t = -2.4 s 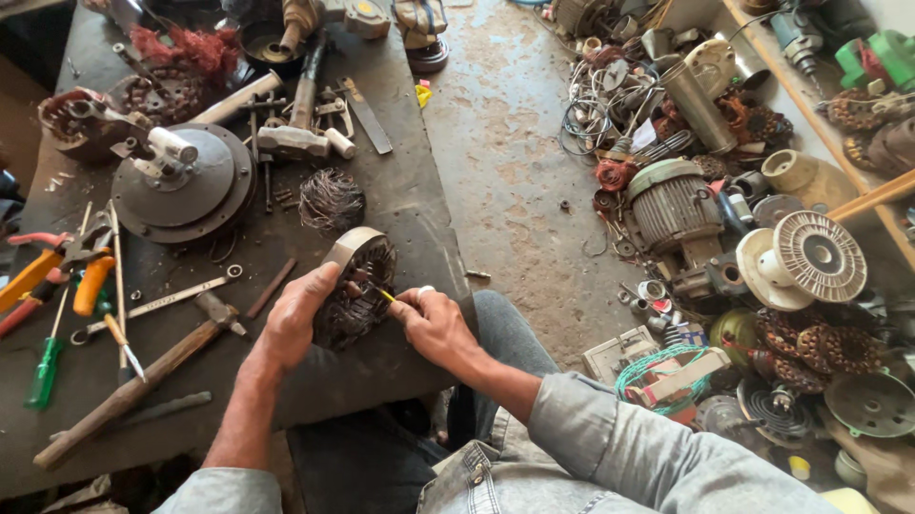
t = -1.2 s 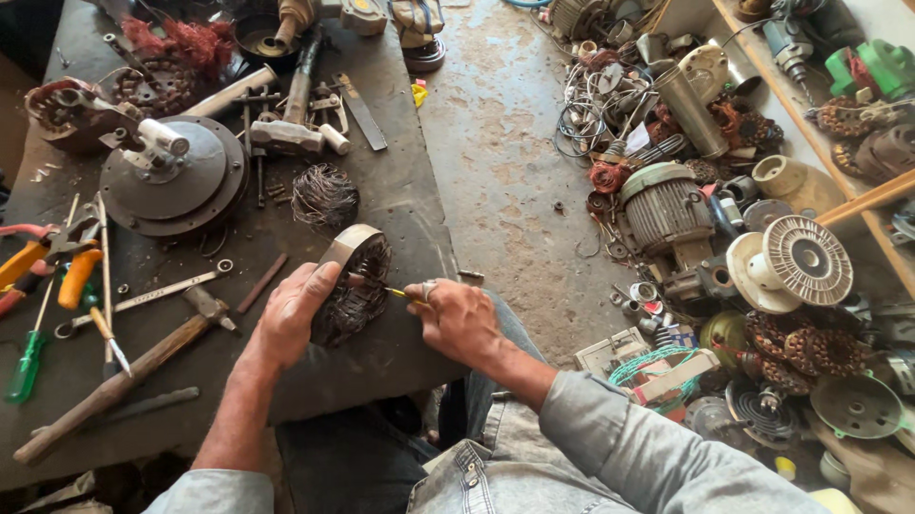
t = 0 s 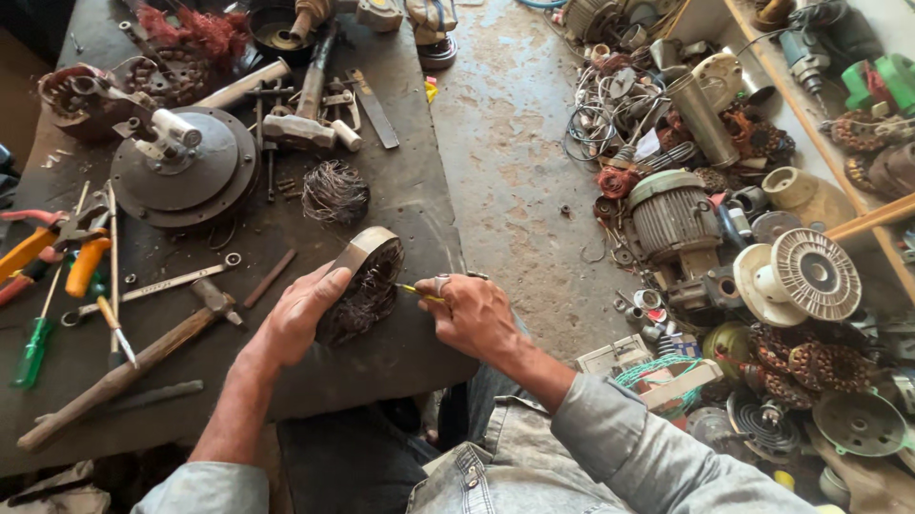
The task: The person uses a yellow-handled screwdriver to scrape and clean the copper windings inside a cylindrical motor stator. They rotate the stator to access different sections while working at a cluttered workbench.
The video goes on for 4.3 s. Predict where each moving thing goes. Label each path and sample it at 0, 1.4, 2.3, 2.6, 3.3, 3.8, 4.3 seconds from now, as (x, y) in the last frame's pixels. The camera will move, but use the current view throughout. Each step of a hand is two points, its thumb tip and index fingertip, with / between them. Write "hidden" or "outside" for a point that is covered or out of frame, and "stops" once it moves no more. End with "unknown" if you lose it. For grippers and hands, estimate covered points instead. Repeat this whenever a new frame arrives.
small yellow-handled screwdriver: (415, 290) (409, 290) (362, 329) (377, 325) (425, 305) (416, 300) (430, 300)
left hand: (341, 273)/(365, 261) (328, 268)/(349, 240) (345, 289)/(371, 259) (343, 278)/(367, 261) (336, 278)/(368, 274) (338, 278)/(367, 267) (332, 269)/(363, 263)
right hand: (423, 303)/(419, 289) (420, 300)/(412, 288) (378, 333)/(371, 324) (387, 339)/(381, 321) (429, 315)/(424, 297) (425, 311)/(428, 308) (437, 306)/(426, 296)

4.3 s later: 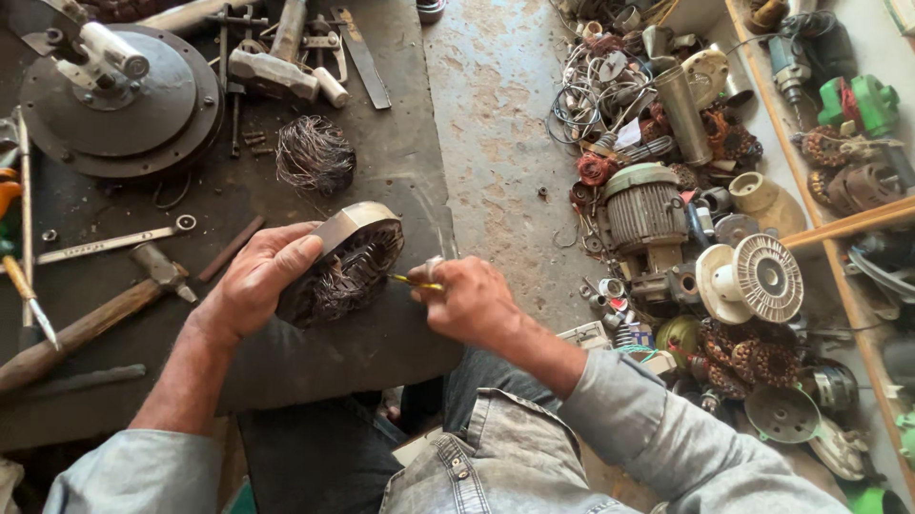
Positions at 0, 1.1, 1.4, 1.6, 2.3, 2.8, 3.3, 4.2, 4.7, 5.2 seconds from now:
ring-shaped motor stator with copper windings: (343, 266) (297, 254) (294, 256) (283, 267) (308, 271) (349, 284) (363, 273) (365, 278) (390, 264) (340, 280)
small yellow-handled screwdriver: (417, 283) (379, 285) (375, 290) (365, 293) (377, 299) (391, 306) (384, 295) (383, 294) (408, 303) (434, 311)
left hand: (313, 244)/(347, 237) (217, 218)/(283, 259) (216, 210)/(280, 247) (240, 208)/(267, 216) (316, 240)/(303, 224) (374, 249)/(340, 223) (398, 259)/(361, 240) (391, 258)/(355, 232) (414, 260)/(384, 232) (360, 251)/(368, 248)
right hand: (425, 291)/(413, 279) (394, 291)/(378, 294) (387, 300)/(372, 295) (380, 310)/(371, 294) (388, 315)/(382, 301) (396, 318)/(398, 305) (394, 301)/(387, 298) (392, 305)/(387, 298) (376, 316)/(374, 302) (435, 322)/(428, 302)

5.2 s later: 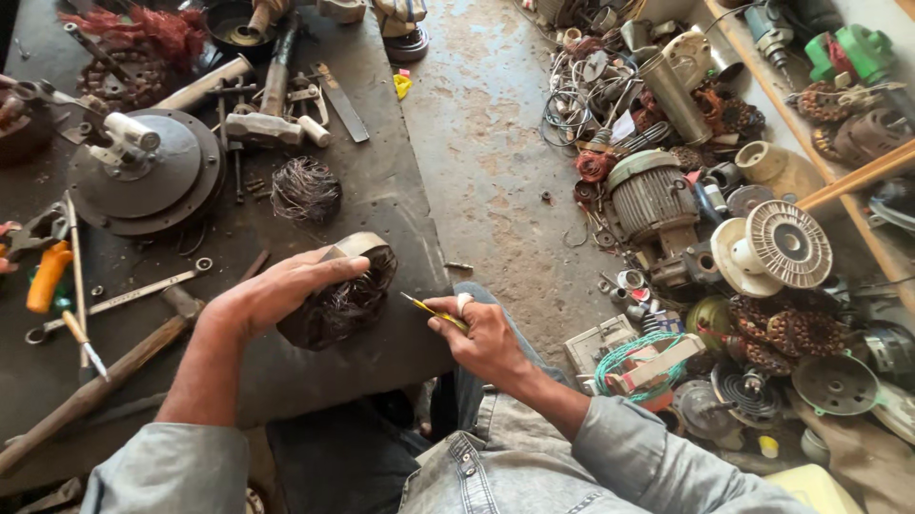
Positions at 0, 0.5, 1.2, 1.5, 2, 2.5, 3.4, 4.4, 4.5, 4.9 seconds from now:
ring-shaped motor stator with copper windings: (343, 293) (345, 295) (344, 299) (344, 299) (342, 299) (342, 295) (347, 292) (319, 277) (318, 278) (337, 287)
small yellow-handled screwdriver: (432, 311) (421, 307) (419, 301) (419, 304) (381, 301) (373, 298) (417, 306) (408, 292) (399, 290) (394, 306)
left hand: (355, 263)/(367, 262) (357, 268)/(369, 257) (369, 276)/(357, 262) (366, 284)/(362, 257) (364, 279)/(372, 262) (367, 274)/(367, 247) (364, 268)/(347, 250) (320, 250)/(316, 275) (313, 254)/(312, 278) (342, 273)/(344, 264)
right hand: (433, 320)/(426, 304) (421, 315)/(415, 294) (425, 312)/(410, 300) (425, 315)/(412, 304) (391, 308)/(390, 301) (381, 312)/(382, 302) (428, 318)/(426, 307) (409, 301)/(404, 287) (409, 301)/(401, 291) (406, 310)/(396, 309)

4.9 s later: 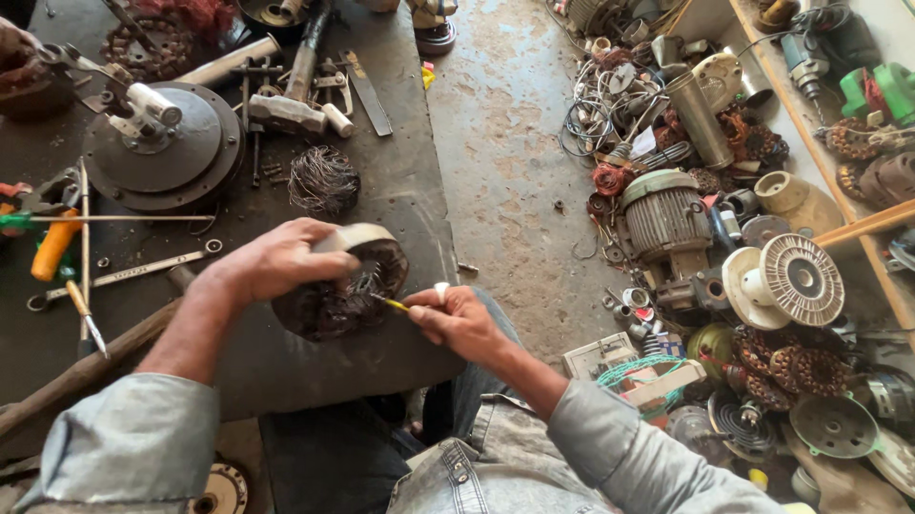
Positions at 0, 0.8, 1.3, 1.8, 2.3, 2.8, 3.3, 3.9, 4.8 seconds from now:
ring-shaped motor stator with copper windings: (343, 283) (362, 291) (354, 291) (355, 285) (356, 288) (351, 287) (353, 284) (341, 285) (349, 285)
small yellow-handled screwdriver: (399, 306) (385, 307) (400, 304) (360, 300) (428, 329) (408, 295) (386, 294) (371, 315) (376, 280)
left hand: (350, 269)/(351, 259) (374, 286)/(359, 246) (371, 286)/(353, 243) (369, 286)/(364, 252) (373, 275)/(358, 228) (365, 275)/(347, 234) (370, 265)/(351, 233) (346, 246)/(352, 240) (363, 258)/(342, 232)
right hand: (411, 310)/(400, 308) (395, 313)/(386, 309) (413, 305)/(408, 309) (373, 314)/(365, 310) (437, 340)/(425, 330) (409, 301)/(405, 287) (393, 302)/(395, 300) (378, 325)/(377, 308) (386, 282)/(393, 271)

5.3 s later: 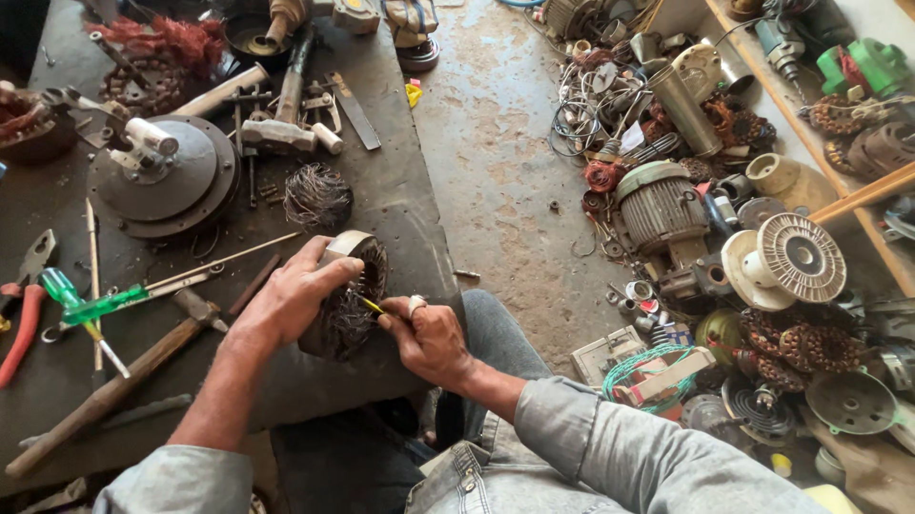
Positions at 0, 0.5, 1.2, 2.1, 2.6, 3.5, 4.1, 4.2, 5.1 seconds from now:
ring-shaped motor stator with copper windings: (346, 296) (342, 301) (342, 312) (340, 304) (351, 314) (352, 316) (346, 308) (341, 320) (331, 329)
small yellow-handled screwdriver: (375, 307) (398, 293) (407, 302) (372, 324) (414, 328) (447, 333) (366, 353) (363, 362) (399, 326)
left hand: (356, 267)/(340, 248) (357, 275)/(341, 261) (361, 294)/(345, 252) (350, 285)/(344, 260) (366, 304)/(346, 263) (370, 295)/(344, 262) (350, 302)/(377, 285) (351, 302)/(360, 285) (284, 306)/(273, 267)
right hand: (386, 319)/(384, 307) (400, 301)/(395, 290) (422, 304)/(416, 296) (385, 334)/(381, 337) (423, 337)/(421, 325) (451, 349)/(450, 329) (367, 385)/(348, 328) (363, 388)/(348, 324) (380, 367)/(384, 289)

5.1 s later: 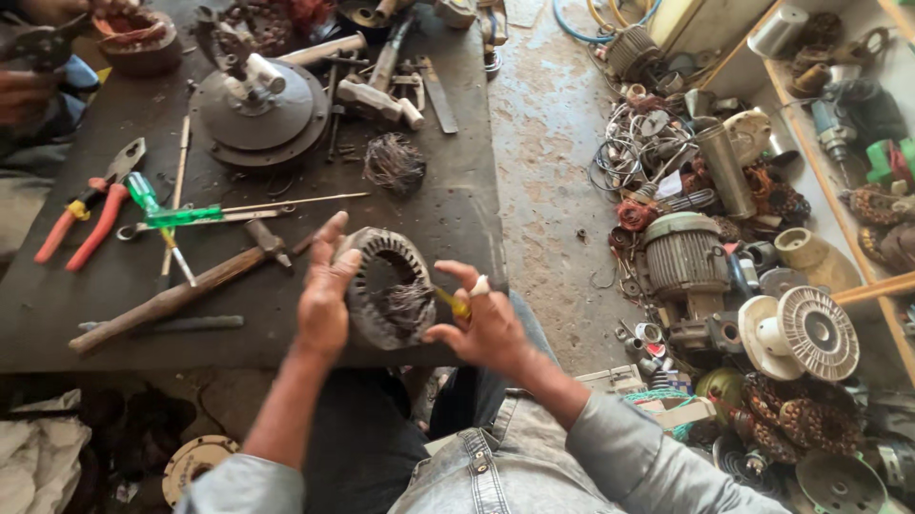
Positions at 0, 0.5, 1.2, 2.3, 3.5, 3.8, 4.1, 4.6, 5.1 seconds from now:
ring-shaped motor stator with copper windings: (389, 288) (400, 291) (414, 262) (410, 256) stops
small yellow-handled screwdriver: (452, 300) (454, 246) (489, 234) (434, 319) (448, 286) (443, 285) (440, 282) (456, 280) (453, 283)
left hand: (352, 255)/(346, 219) (400, 257)/(377, 227) (407, 259)/(356, 262) (400, 254)/(399, 258) (395, 264)/(409, 278) (393, 264)/(407, 275) (389, 262)/(404, 268) (388, 265)/(390, 247) (390, 265)/(393, 248)
right hand: (426, 335)/(446, 262) (424, 286)/(445, 238) (469, 249)/(467, 220) (435, 346)/(432, 280) (457, 289)/(451, 284) (455, 281)/(445, 293) (454, 278)/(440, 287) (469, 284)/(461, 278) (468, 287)/(461, 282)

